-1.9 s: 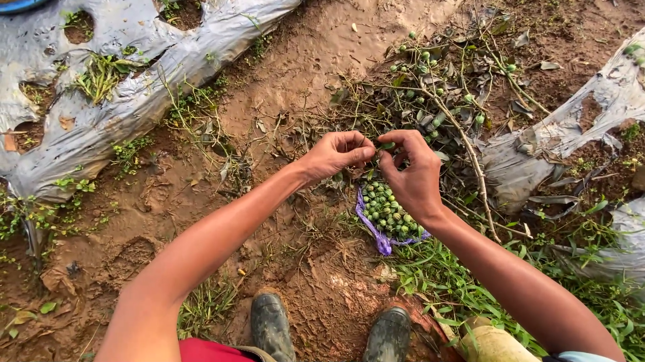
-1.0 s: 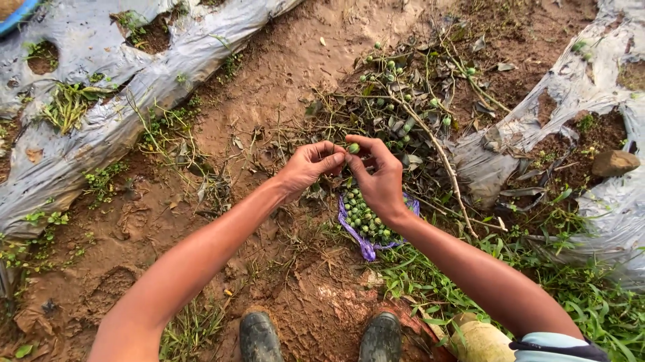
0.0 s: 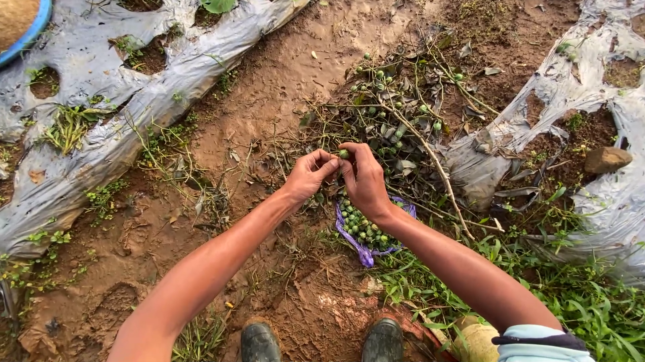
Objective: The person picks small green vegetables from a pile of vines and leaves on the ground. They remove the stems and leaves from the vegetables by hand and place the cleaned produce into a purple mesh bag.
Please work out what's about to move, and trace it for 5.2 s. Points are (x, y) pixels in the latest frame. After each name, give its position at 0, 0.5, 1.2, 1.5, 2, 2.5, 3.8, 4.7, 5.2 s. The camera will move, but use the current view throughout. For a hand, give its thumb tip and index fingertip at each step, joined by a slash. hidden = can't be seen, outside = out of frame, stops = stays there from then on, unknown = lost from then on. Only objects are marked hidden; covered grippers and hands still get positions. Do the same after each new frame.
small round green vegetable: (344, 154) (363, 166) hidden hidden hidden hidden hidden hidden hidden
small round green vegetable: hidden hidden hidden hidden (318, 187) (347, 165) (339, 166) (336, 189) (345, 191)
left hand: (338, 162)/(338, 161) (337, 159)/(336, 161) (334, 155)/(333, 156) (331, 152)/(331, 154) (316, 141)/(318, 143) (340, 167)/(336, 155) (333, 176)/(331, 171) (329, 194)/(329, 192) (325, 188)/(324, 188)
right hand: (342, 160)/(340, 148) (362, 176)/(361, 167) (379, 223)/(380, 217) (377, 212)/(377, 208) (313, 195)/(318, 182) (340, 174)/(340, 165) (332, 172)/(333, 169) (332, 191)/(332, 193) (340, 190)/(340, 191)

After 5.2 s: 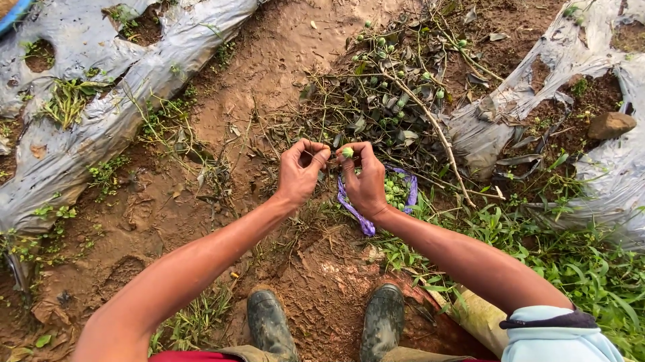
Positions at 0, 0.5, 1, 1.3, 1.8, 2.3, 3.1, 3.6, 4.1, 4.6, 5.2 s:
thin green vine with wilted leaves: hidden hidden hidden hidden hidden hidden (273, 124) (258, 130) (260, 129) (271, 120) (278, 121)
left hand: (328, 150)/(326, 150) (320, 148)/(317, 146) (319, 146)/(315, 144) (315, 144)/(311, 143) (285, 118)/(281, 118) (266, 125)/(266, 120) (280, 168)/(272, 151) (287, 151)/(285, 146) (297, 149)/(296, 139) (294, 145)/(296, 138) (295, 152)/(300, 141)
right hand: (343, 152)/(342, 153) (378, 214)/(379, 213) (382, 215)/(383, 214) (384, 216)/(385, 215) (311, 198)/(305, 196) (304, 167)/(304, 165) (299, 145)/(305, 143) (294, 144)/(299, 137) (300, 142)/(305, 128) (299, 140)/(306, 135) (305, 147)/(307, 133)

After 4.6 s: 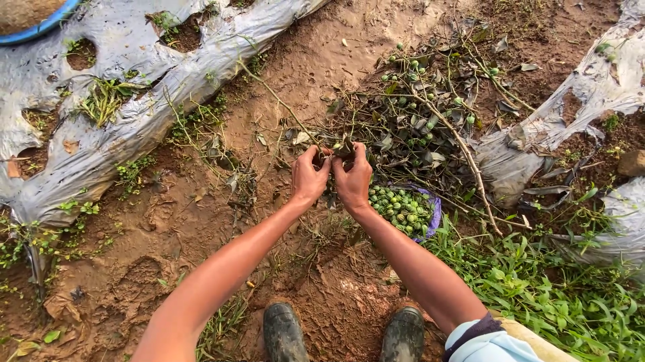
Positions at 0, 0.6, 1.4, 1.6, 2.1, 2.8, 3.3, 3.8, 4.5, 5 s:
small round green vegetable: hidden (338, 150) (375, 162) hidden hidden hidden hidden hidden hidden hidden
thin green vine with wilted leaves: (307, 134) (313, 135) (294, 137) (285, 144) (286, 137) (315, 146) (310, 144) (304, 141) (311, 140) (321, 139)
left hand: (327, 159)/(330, 152) (326, 166)/(332, 155) (318, 170)/(321, 164) (304, 168)/(306, 163) (300, 157)/(306, 152) (329, 170)/(338, 153) (335, 162)/(340, 157) (335, 151)/(337, 150) (343, 152)/(340, 153) (345, 154)/(344, 156)
right hand: (333, 155)/(341, 150) (338, 162)/(341, 149) (377, 171)/(378, 165) (404, 204)/(403, 200) (408, 219)/(412, 213) (340, 164)/(340, 162) (337, 168)/(340, 163) (338, 152)/(341, 154) (344, 147)/(349, 147) (348, 148)/(350, 150)

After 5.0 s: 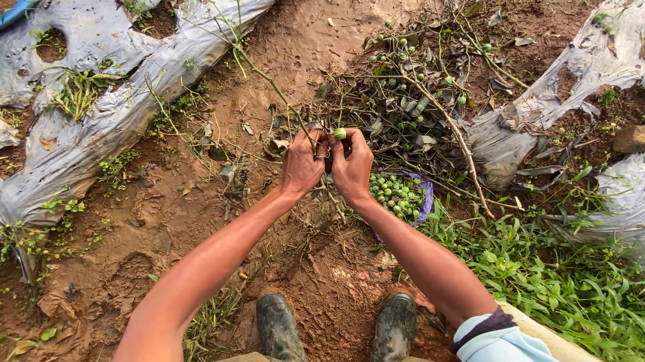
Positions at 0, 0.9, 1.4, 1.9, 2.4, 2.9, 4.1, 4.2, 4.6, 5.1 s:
thin green vine with wilted leaves: (303, 127) (281, 134) (275, 132) (280, 136) (291, 136) (295, 136) (295, 132) stops
left hand: (329, 142)/(328, 144) (312, 138)/(310, 134) (313, 142)/(303, 129) (325, 148)/(320, 139) (330, 159)/(329, 152) (332, 160)/(331, 143) (329, 148)/(331, 144) stops
right hand: (331, 136)/(334, 138) (394, 201)/(397, 199) (383, 180)/(389, 180) (354, 135)/(348, 135) (342, 141)/(341, 157) (338, 136)/(343, 129) (331, 141)/(334, 135) stops

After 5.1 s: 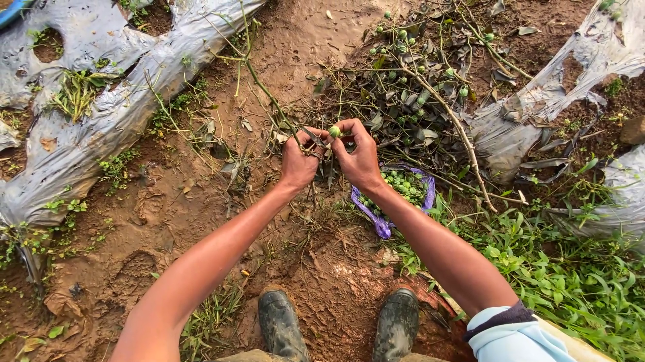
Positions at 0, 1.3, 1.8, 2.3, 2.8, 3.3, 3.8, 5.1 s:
small round green vegetable: (335, 131) (335, 132) (338, 132) (342, 132) (355, 127) (357, 127) hidden hidden
thin green vine with wilted leaves: (289, 126) (287, 128) (292, 125) (295, 128) (300, 131) (291, 131) (288, 132) (197, 162)
thick woody branch with green vegetables: (441, 102) (441, 102) (441, 102) (441, 102) (441, 102) (441, 102) (441, 102) (417, 91)
left hand: (327, 143)/(327, 139) (328, 141)/(327, 137) (321, 146)/(321, 144) (326, 154)/(332, 141) (337, 152)/(338, 146) (330, 144)/(330, 138) (320, 145)/(322, 134) (197, 169)/(181, 161)
right hand: (331, 136)/(333, 133) (330, 136)/(333, 134) (334, 135)/(336, 136) (336, 134)/(338, 135) (349, 130)/(352, 130) (352, 135)/(357, 134) (388, 192)/(389, 193) (454, 136)/(457, 131)

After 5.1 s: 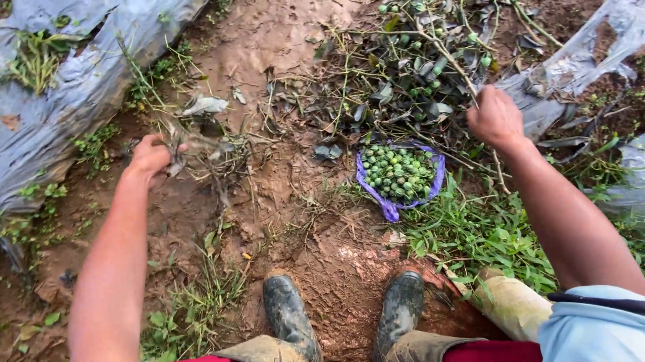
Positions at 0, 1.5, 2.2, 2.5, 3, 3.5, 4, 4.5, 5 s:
thin green vine with wilted leaves: (186, 141) (184, 126) stops
thick woody branch with green vegetables: (453, 63) (463, 9) (425, 30) (409, 49) (372, 57) (369, 55) (363, 52) (361, 56) (370, 41)
left hand: (188, 148)/(168, 139) (201, 171)/(192, 154) (217, 135)/(214, 133) (356, 102)/(342, 104) (356, 116)/(355, 112) (348, 121)/(348, 114) (338, 126)/(341, 119) (337, 127)/(339, 119) (348, 99)/(350, 95)
right hand: (475, 111)/(478, 106) (443, 89)/(441, 94) (404, 109)/(402, 108) (369, 126)/(369, 124) (390, 114)/(385, 117) (434, 99)/(432, 98) (416, 105)/(422, 94) (415, 102)/(417, 101) (450, 91)/(448, 96)

